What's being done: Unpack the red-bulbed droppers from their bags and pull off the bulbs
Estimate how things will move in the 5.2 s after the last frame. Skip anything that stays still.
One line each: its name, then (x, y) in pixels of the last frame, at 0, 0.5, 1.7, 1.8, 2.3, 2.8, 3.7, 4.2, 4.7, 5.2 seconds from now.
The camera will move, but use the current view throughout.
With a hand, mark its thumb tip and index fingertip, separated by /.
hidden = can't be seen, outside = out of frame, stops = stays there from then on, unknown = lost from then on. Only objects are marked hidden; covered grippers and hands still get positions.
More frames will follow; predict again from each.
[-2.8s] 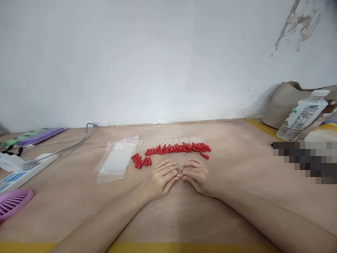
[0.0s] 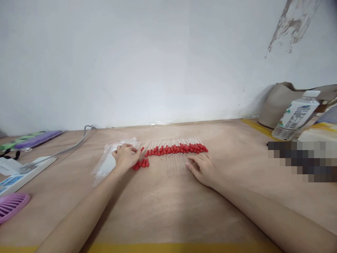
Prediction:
red rubber bulb: (142, 149) (170, 172) (171, 182) (171, 182) (171, 183) (150, 161) hidden hidden hidden hidden
clear glass dropper tube: (147, 143) (182, 170) (179, 181) (179, 181) (180, 183) (187, 162) hidden hidden hidden hidden
red rubber bulb: (147, 153) (147, 153) (147, 153) (147, 153) (147, 153) (147, 153) (147, 153) (146, 152) (165, 167) (171, 175)
clear glass dropper tube: hidden (150, 145) (150, 145) (150, 145) (150, 145) (150, 145) (150, 145) (149, 145) (178, 161) (178, 175)
left hand: (140, 150)/(138, 153) (166, 173)/(167, 172) (175, 184)/(178, 180) (174, 185)/(178, 181) (173, 185)/(177, 182) (149, 162)/(151, 160) (145, 154)/(142, 154) (148, 152)/(143, 154) (163, 167)/(162, 167) (174, 178)/(177, 170)
right hand: (189, 164)/(188, 159) (186, 175)/(182, 164) (182, 182)/(182, 183) (183, 182)/(182, 184) (187, 184)/(182, 184) (194, 164)/(191, 162) (187, 169)/(189, 164) (188, 170)/(188, 163) (189, 171)/(188, 153) (183, 177)/(180, 175)

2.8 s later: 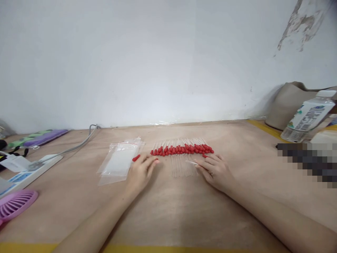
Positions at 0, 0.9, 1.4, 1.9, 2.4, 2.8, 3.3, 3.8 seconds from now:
red rubber bulb: (152, 153) (152, 153) (151, 152) (171, 167) (177, 176) (181, 178) stops
clear glass dropper tube: (155, 144) (155, 144) (154, 144) (185, 162) (185, 176) (184, 177) (186, 179) (187, 180)
left hand: (154, 161)/(156, 159) (150, 154)/(147, 154) (152, 152)/(148, 154) (168, 168)/(168, 167) (179, 179)/(183, 171) (180, 181)/(185, 174) (181, 183)/(185, 179) (180, 183)/(185, 180)
right hand: (200, 165)/(197, 163) (192, 169)/(194, 164) (193, 171)/(193, 164) (195, 172)/(194, 153) (189, 178)/(185, 176) (186, 178)/(183, 178) (188, 182)/(186, 184) (194, 184)/(187, 181)

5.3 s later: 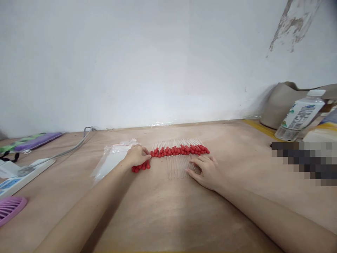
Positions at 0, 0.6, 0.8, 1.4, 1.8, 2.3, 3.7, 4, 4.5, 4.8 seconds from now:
red rubber bulb: (151, 153) (147, 151) (161, 165) (172, 177) (175, 180) (176, 184) (136, 162) hidden hidden hidden
clear glass dropper tube: (154, 145) (152, 140) (170, 153) (182, 177) (178, 180) (181, 184) (193, 161) hidden hidden hidden
left hand: (149, 156)/(148, 155) (144, 155)/(145, 155) (157, 170)/(158, 168) (170, 182)/(173, 174) (176, 182)/(179, 178) (175, 185)/(180, 183) (144, 160)/(140, 165) (147, 157)/(146, 159) (157, 149)/(153, 152) (155, 157)/(154, 157)
right hand: (188, 169)/(190, 163) (188, 171)/(190, 167) (191, 165)/(191, 160) (185, 178)/(183, 177) (181, 184)/(177, 179) (184, 186)/(179, 183) (199, 165)/(197, 166) (191, 169)/(192, 166) (194, 166)/(194, 162) (196, 164)/(195, 153)

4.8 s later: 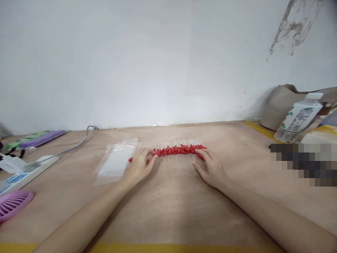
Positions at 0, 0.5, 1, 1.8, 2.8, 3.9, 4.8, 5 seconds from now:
red rubber bulb: (153, 153) (172, 175) (175, 178) (176, 184) (127, 157) hidden hidden hidden
clear glass dropper tube: (164, 145) (183, 175) (179, 178) (182, 184) (196, 158) hidden hidden hidden
red rubber bulb: (155, 152) (155, 152) (155, 152) (155, 152) (155, 152) (150, 146) (173, 178) (174, 179)
clear glass dropper tube: hidden (155, 143) (155, 143) (155, 143) (155, 143) (154, 137) (179, 178) (178, 178)
left hand: (156, 155)/(155, 156) (170, 178)/(171, 172) (176, 182)/(180, 176) (175, 186)/(180, 183) (136, 153)/(134, 155) (151, 150)/(148, 152) (177, 181)/(180, 174) (176, 180)/(180, 174)
right hand: (195, 163)/(195, 152) (187, 178)/(183, 174) (183, 181)/(178, 178) (189, 185)/(184, 185) (204, 163)/(202, 164) (197, 163)/(195, 157) (185, 178)/(182, 175) (183, 179)/(178, 173)

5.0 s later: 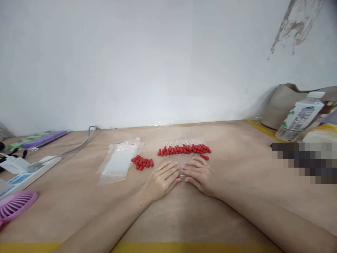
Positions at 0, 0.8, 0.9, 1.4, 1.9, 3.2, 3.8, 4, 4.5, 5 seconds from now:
red rubber bulb: (178, 178) (180, 180) (179, 180) (133, 147) (128, 153) hidden hidden hidden hidden hidden
clear glass dropper tube: (183, 177) (186, 180) (186, 180) (200, 156) (199, 160) hidden hidden hidden hidden hidden
red rubber bulb: (160, 152) (160, 152) (160, 152) (160, 152) (160, 152) (171, 171) (178, 175) (177, 177) (179, 180) (179, 182)
clear glass dropper tube: (162, 143) (162, 143) (162, 143) (162, 143) (162, 143) (184, 169) (183, 175) (183, 177) (183, 180) (184, 182)
left hand: (179, 179)/(183, 173) (179, 182)/(184, 179) (179, 182)/(183, 178) (136, 149)/(138, 147) (133, 150)/(133, 151) (166, 175)/(168, 172) (179, 179)/(182, 171) (179, 179)/(183, 174) (179, 183)/(183, 180) (178, 185)/(182, 182)
right hand: (186, 178)/(182, 172) (192, 182)/(186, 180) (194, 182)/(188, 180) (205, 160)/(201, 157) (203, 162)/(201, 163) (194, 176)/(188, 162) (188, 176)/(184, 173) (186, 179)/(181, 173) (187, 182)/(183, 182) (192, 184)/(186, 182)

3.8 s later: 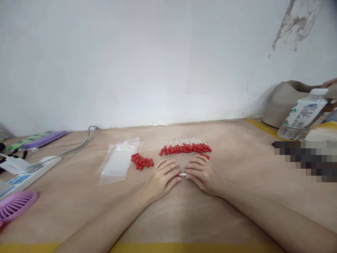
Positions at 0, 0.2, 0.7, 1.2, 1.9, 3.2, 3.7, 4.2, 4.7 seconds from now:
red rubber bulb: (177, 175) (177, 177) (179, 180) (178, 182) (138, 147) hidden hidden hidden hidden
clear glass dropper tube: (183, 174) (183, 177) (183, 180) (184, 182) (201, 155) hidden hidden hidden hidden
red rubber bulb: (161, 153) (161, 153) (161, 153) (161, 153) (161, 153) (162, 152) (152, 149) (174, 172) (176, 176)
clear glass dropper tube: hidden hidden hidden (164, 143) (164, 143) (165, 143) (153, 139) (185, 167) (181, 176)
left hand: (179, 179)/(182, 171) (179, 178)/(183, 174) (179, 183)/(183, 180) (178, 185)/(182, 182) (139, 151)/(142, 147) (161, 155)/(156, 154) (153, 152)/(150, 154) (170, 175)/(171, 174) (178, 182)/(182, 170)
right hand: (188, 176)/(184, 173) (186, 179)/(181, 173) (187, 181)/(183, 182) (192, 184)/(186, 181) (206, 158)/(203, 156) (206, 154)/(204, 157) (206, 155)/(203, 155) (191, 178)/(185, 165) (186, 177)/(182, 176)

